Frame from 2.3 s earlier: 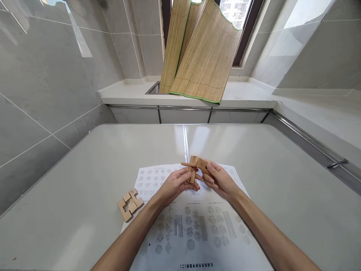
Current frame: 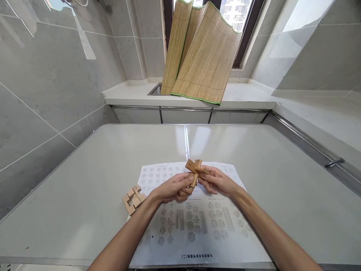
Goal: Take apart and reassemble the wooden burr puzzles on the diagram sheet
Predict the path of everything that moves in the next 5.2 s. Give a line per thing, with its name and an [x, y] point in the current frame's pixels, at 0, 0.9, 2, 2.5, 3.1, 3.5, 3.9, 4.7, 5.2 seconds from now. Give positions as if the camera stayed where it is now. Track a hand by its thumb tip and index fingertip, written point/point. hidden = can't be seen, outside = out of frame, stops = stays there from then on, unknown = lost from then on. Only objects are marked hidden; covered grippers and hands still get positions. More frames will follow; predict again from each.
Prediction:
brown wooden cross burr puzzle: [195, 169] [220, 152] [223, 156] stops
pale wooden burr puzzle: [134, 199] [134, 199] [134, 199] [134, 199] [137, 196] [140, 190] [186, 179] [184, 178] [184, 174]
left hand: [195, 177]/[193, 185] [187, 163]/[189, 176] [152, 184]/[143, 197] [132, 187]/[127, 190] [149, 202]/[139, 185] [154, 194]/[144, 180] [197, 191]/[192, 172] [186, 189]/[182, 167] [189, 185]/[183, 164]
right hand: [200, 174]/[195, 177] [215, 157]/[217, 156] [217, 155]/[218, 161] [209, 162]/[211, 165] [202, 171]/[204, 173] [201, 172]/[202, 175] [199, 170]/[201, 174] [190, 190]/[194, 184] [197, 172]/[192, 168]

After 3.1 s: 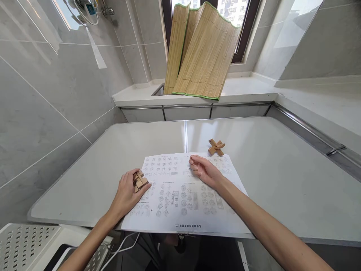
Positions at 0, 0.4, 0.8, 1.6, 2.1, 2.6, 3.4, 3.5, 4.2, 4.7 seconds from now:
pale wooden burr puzzle: [140, 181] [142, 175] [181, 166] [180, 165] [178, 161] [178, 161] [178, 160] [173, 155] [173, 157] [178, 162]
left hand: [149, 183]/[141, 170] [152, 177]/[145, 167] [189, 174]/[185, 159] [179, 173]/[177, 156] [181, 169]/[178, 153] [182, 172]/[179, 156] [182, 171]/[179, 156] [179, 164]/[175, 153] [178, 164]/[174, 152] [182, 173]/[180, 156]
right hand: [192, 157]/[195, 160] [190, 157]/[193, 161] [189, 156]/[192, 160] [184, 175]/[188, 170] [188, 158]/[185, 156] [184, 163]/[183, 160] [184, 162]/[185, 159] [185, 161]/[186, 158] [181, 168]/[181, 165] [184, 163]/[187, 160]

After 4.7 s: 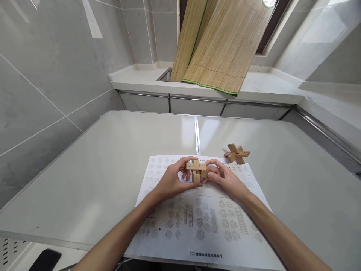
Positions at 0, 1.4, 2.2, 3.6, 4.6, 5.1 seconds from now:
pale wooden burr puzzle: [197, 170] [198, 175] [244, 178] [248, 171] stops
left hand: [203, 186]/[198, 162] [204, 190]/[203, 166] [178, 168]/[180, 160] [137, 199]/[138, 183] [163, 175]/[160, 161] [203, 174]/[201, 158]
right hand: [206, 173]/[205, 167] [204, 173]/[206, 185] [248, 177]/[251, 193] [268, 219]/[258, 218] [260, 209]/[256, 218] [267, 179]/[263, 185]

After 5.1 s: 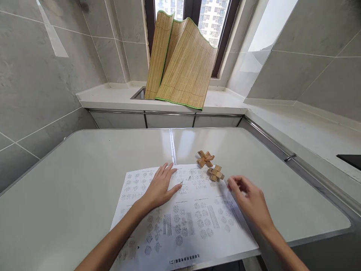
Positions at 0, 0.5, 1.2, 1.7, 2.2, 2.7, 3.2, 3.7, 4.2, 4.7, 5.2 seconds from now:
brown wooden cross burr puzzle: [205, 159] [197, 161] [172, 171] [172, 170] [170, 172] [166, 168] [170, 173] [173, 175] [172, 176] [174, 180] [175, 180]
left hand: [181, 185]/[178, 171] [180, 186]/[178, 173] [183, 187]/[169, 158] [175, 180]/[175, 163] [171, 174]/[177, 164] [170, 171]/[170, 163] [178, 182]/[172, 164] [182, 187]/[176, 164] [181, 184]/[172, 161] [186, 195]/[178, 165] [186, 195]/[178, 164]
right hand: [228, 179]/[228, 185] [203, 157]/[206, 163] [178, 164]/[177, 174] [177, 174]/[176, 185] [172, 179]/[172, 186] [176, 171]/[173, 174] [175, 176]/[179, 185] [173, 184]/[178, 194] [176, 179]/[174, 181] [178, 171]/[179, 174] [178, 172]/[180, 179]

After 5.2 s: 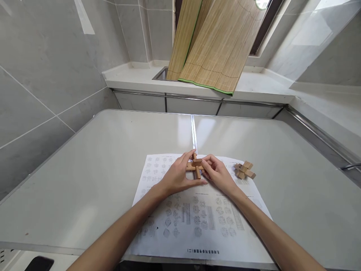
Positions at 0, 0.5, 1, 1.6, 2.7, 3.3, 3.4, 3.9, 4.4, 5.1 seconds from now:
brown wooden cross burr puzzle: [196, 167] [198, 165] [205, 153] [203, 156] [201, 155] [196, 156] [196, 156] [198, 156] [200, 159] [198, 156]
left hand: [207, 185]/[200, 151] [193, 160]/[198, 151] [193, 157]/[193, 151] [197, 160]/[197, 164] [194, 162]/[191, 165] [192, 162]/[188, 171] [192, 162]/[188, 170] [194, 163]/[189, 171] [197, 167]/[193, 176] [193, 162]/[191, 166]
right hand: [201, 160]/[201, 167] [203, 158]/[201, 164] [211, 152]/[211, 156] [205, 157]/[202, 154] [215, 150]/[208, 161] [202, 157]/[208, 170] [202, 158]/[208, 171] [201, 161]/[205, 160] [206, 161]/[209, 166] [208, 156]/[210, 163]

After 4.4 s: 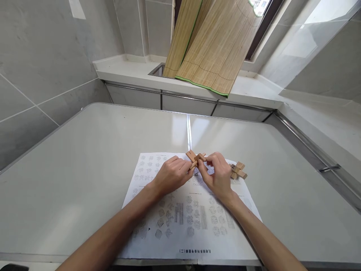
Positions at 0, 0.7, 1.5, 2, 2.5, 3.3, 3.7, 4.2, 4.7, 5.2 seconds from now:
brown wooden cross burr puzzle: [196, 159] [194, 155] [192, 150] [193, 152] [196, 151] [195, 154] [191, 159] [194, 154] [196, 154] [198, 158]
brown slotted wooden puzzle piece: hidden hidden hidden hidden hidden [198, 156] [193, 160] [174, 141] [158, 156] [147, 162]
left hand: [192, 167]/[188, 176] [189, 162]/[187, 166] [190, 154]/[191, 163] [190, 154]/[193, 160] [190, 156]/[191, 165] [188, 161]/[189, 162] [197, 178]/[189, 144] [182, 153]/[171, 131] [166, 164]/[151, 146] [183, 170]/[177, 153]
right hand: [201, 161]/[204, 166] [203, 156]/[205, 163] [195, 159]/[193, 160] [200, 159]/[203, 170] [203, 156]/[207, 168] [202, 156]/[203, 165] [199, 158]/[199, 167] [202, 155]/[204, 164] [204, 157]/[206, 165] [207, 160]/[207, 168]

